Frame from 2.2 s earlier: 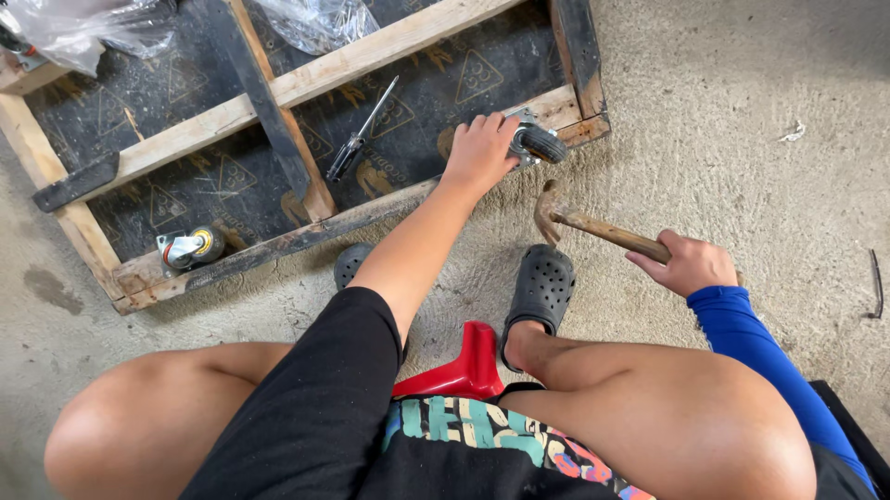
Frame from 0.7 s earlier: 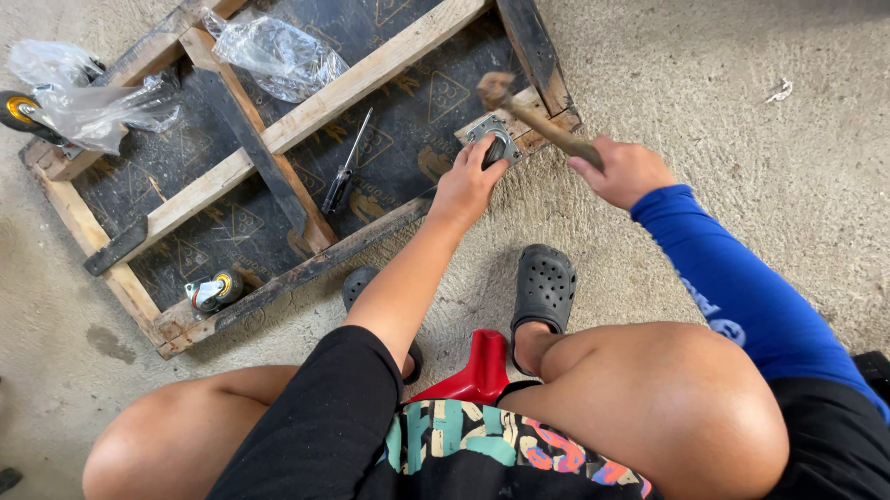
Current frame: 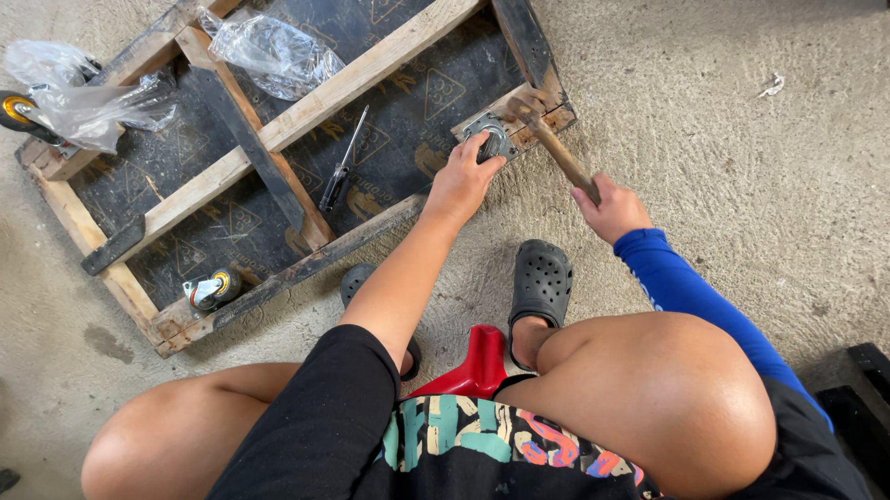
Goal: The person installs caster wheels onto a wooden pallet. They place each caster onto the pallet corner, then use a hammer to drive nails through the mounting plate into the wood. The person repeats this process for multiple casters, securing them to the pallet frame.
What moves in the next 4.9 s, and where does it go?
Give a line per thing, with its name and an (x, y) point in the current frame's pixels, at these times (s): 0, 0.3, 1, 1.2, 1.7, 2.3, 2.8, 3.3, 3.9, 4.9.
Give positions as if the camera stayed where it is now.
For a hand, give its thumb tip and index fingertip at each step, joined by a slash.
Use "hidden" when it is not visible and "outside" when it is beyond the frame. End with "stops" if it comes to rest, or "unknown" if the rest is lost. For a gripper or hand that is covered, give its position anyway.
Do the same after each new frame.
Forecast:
claw hammer with wooden handle: (559, 153) (561, 180) (617, 150) (584, 169) (596, 136) (565, 199) (565, 191) (588, 138) (550, 114) (565, 189)
swivel caster wheel: (488, 140) (489, 134) (495, 119) (495, 116) (494, 109) (486, 109) (488, 105) (492, 107) (494, 109) (485, 108)
left hand: (492, 174)/(504, 164) (494, 168)/(505, 158) (494, 160)/(510, 144) (492, 158)/(510, 142) (490, 148)/(506, 135) (474, 133)/(466, 102) (478, 134)/(469, 103) (496, 142)/(477, 97) (503, 144)/(482, 110) (469, 128)/(471, 99)
right hand: (575, 192)/(595, 193) (579, 212)/(598, 209) (608, 176)/(600, 198) (589, 183)/(586, 210) (598, 153)/(594, 183) (578, 229)/(591, 244) (567, 214)/(579, 235) (593, 165)/(595, 185) (565, 145)/(585, 143) (575, 215)/(583, 225)

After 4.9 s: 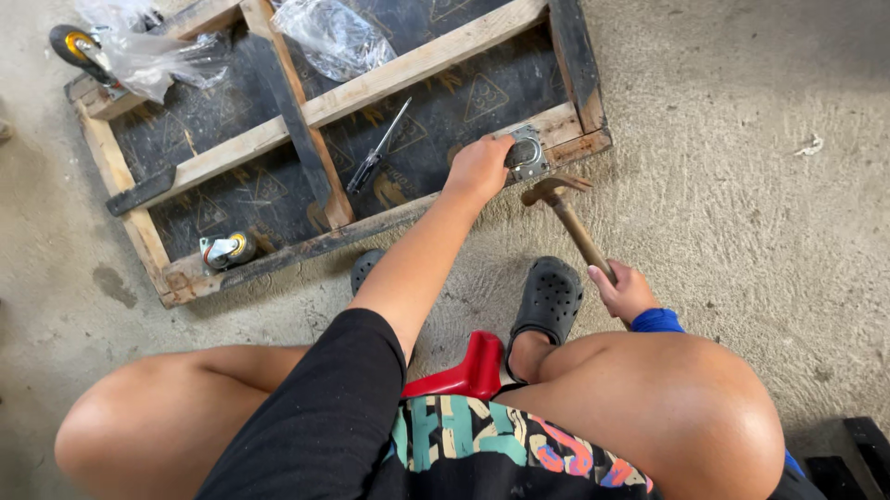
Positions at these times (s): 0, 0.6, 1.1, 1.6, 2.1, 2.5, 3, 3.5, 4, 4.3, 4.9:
claw hammer with wooden handle: (581, 239) (574, 235) (642, 188) (648, 190) (630, 205) (630, 199) (611, 197) (604, 195) (597, 198) (587, 202) (593, 212)
clear plastic bag of nails: (334, 36) (334, 36) (334, 36) (324, 30) (326, 45) (298, 24) (392, 138) (397, 150) (406, 145) (411, 154) (418, 167)
left hand: (505, 168)/(511, 142) (507, 173)/(511, 151) (426, 160)/(419, 139) (332, 59)/(316, 33) (311, 13)/(307, 17) (282, 0)/(294, 8) (381, 114)/(379, 110) (395, 159)/(384, 138) (418, 158)/(414, 154) (432, 180)/(424, 180) (404, 170)/(396, 172)
right hand: (588, 264)/(592, 275) (583, 263)/(586, 282) (635, 237)/(632, 245) (628, 232)/(637, 246) (613, 240)/(619, 257) (612, 235)/(619, 252) (596, 233)/(604, 248) (591, 233)/(599, 247) (585, 235)/(596, 249) (578, 239)/(590, 253) (584, 247)/(596, 262)

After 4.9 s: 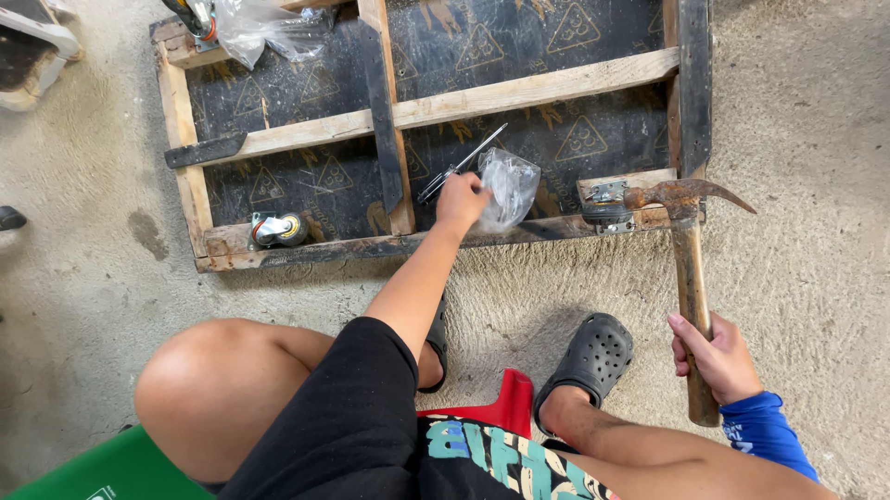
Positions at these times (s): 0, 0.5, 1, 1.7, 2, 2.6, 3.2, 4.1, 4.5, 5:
claw hammer with wooden handle: (691, 285) (694, 289) (697, 292) (691, 307) (659, 313) (683, 319) (681, 332) (683, 337) (684, 335) (651, 316)
left hand: (492, 190)/(481, 189) (496, 194)/(495, 187) (506, 189)/(514, 181) (515, 179)/(508, 172) (550, 239)/(556, 234) (587, 215)/(598, 187) (599, 254)/(602, 240) (596, 234)/(597, 226) (602, 241)/(606, 235) (606, 240)/(608, 235)
right hand: (673, 319)/(680, 336) (676, 321)/(684, 340) (680, 324)/(685, 344) (681, 333)/(684, 355) (657, 341)/(666, 358) (673, 341)/(674, 361) (675, 359)/(680, 380) (675, 362)/(681, 382) (674, 360)/(682, 366) (645, 343)/(653, 344)

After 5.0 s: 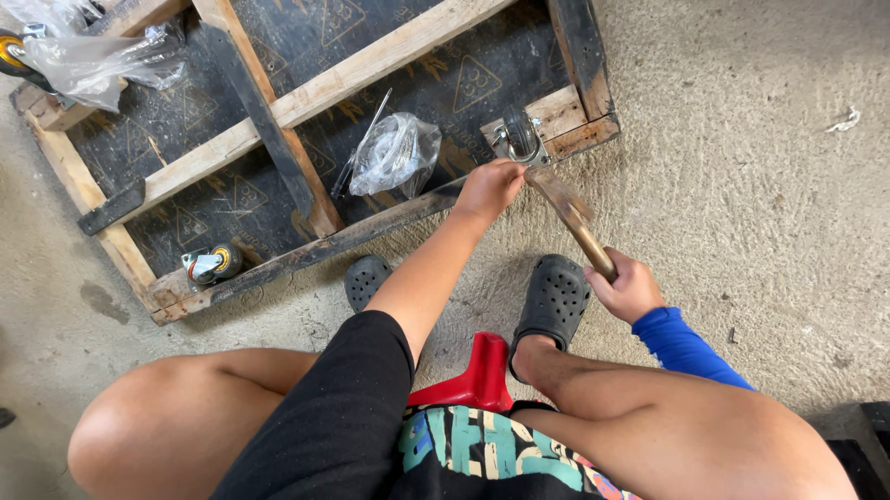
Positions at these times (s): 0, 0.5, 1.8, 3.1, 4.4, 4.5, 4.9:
claw hammer with wooden handle: (590, 242) (592, 240) (534, 271) (553, 245) (603, 243) (618, 258) (637, 249)
left hand: (524, 176)/(526, 170) (527, 176)/(524, 170) (448, 216)/(438, 186) (429, 216)/(410, 189) stops
right hand: (588, 271)/(600, 269) (589, 267)/(597, 265) (538, 269)/(517, 292) (553, 248)/(537, 271) (587, 263)/(563, 269) (586, 275)/(563, 271) (615, 274)/(589, 270)

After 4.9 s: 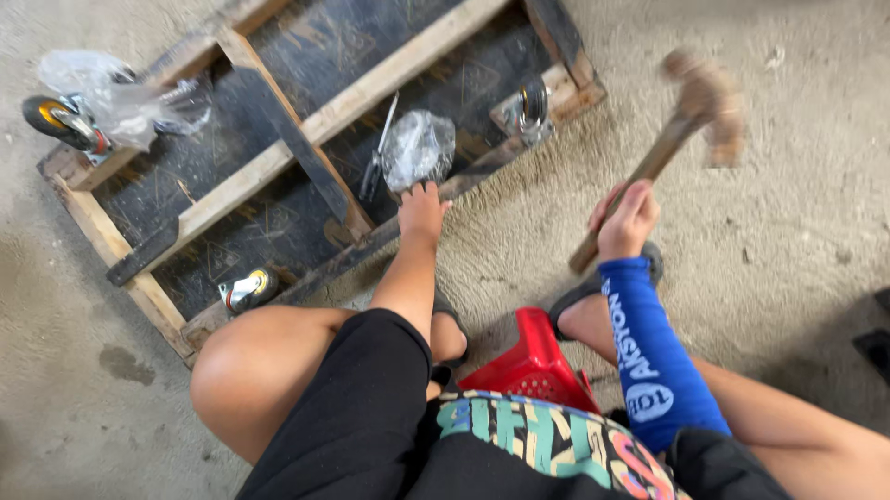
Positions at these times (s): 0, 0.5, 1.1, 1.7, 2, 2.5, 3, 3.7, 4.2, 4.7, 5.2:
claw hammer with wooden handle: (654, 161) (634, 180) (606, 197) (559, 197) (583, 201) (553, 200) (573, 191) (624, 190) (583, 203) (534, 217) (516, 220)
left hand: (453, 200)/(433, 184) (453, 202)/(433, 189) (452, 204)/(432, 190) (454, 201)/(433, 188) (454, 202)/(434, 189) (455, 200)/(434, 187) (455, 201)/(432, 186) (439, 210)/(418, 198) stops
right hand: (641, 185)/(614, 197) (618, 196)/(590, 204) (581, 204)/(568, 216) (555, 185)/(548, 215) (563, 198)/(553, 215) (550, 192)/(547, 223) (578, 187)/(560, 220) (643, 185)/(594, 199) (595, 191)/(556, 212) (542, 197)/(522, 234) (510, 202)/(508, 240)

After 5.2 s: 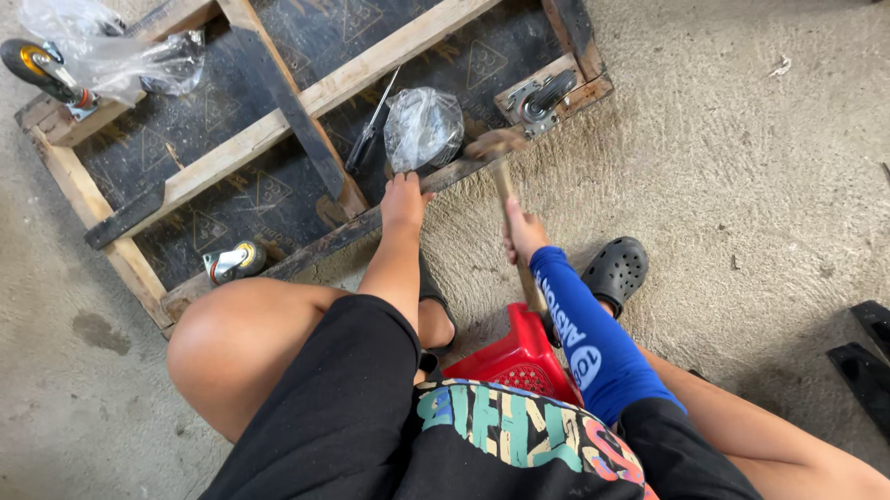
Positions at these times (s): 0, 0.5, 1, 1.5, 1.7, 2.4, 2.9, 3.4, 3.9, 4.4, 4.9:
claw hammer with wooden handle: (512, 211) (545, 198) (552, 186) (573, 175) (551, 164) (594, 141) (591, 134) (587, 149) (584, 144) (629, 166) (711, 153)
left hand: (434, 195)/(416, 180) (435, 194)/(417, 183) (433, 195)/(416, 181) (435, 200)/(418, 183) (434, 198)/(418, 179) (438, 198)/(420, 180) (440, 196)/(422, 177) (438, 195)/(422, 178) (438, 195)/(420, 176) (468, 181)/(450, 150) (559, 153)/(544, 105)
right hand: (507, 193)/(502, 230) (547, 182)/(528, 216) (550, 181)/(543, 201) (562, 185)/(562, 203) (549, 170)/(555, 196) (590, 154)/(588, 185) (592, 147)/(591, 174) (588, 162)/(593, 183) (586, 155)/(588, 182) (629, 181)/(648, 177) (706, 170)/(738, 186)

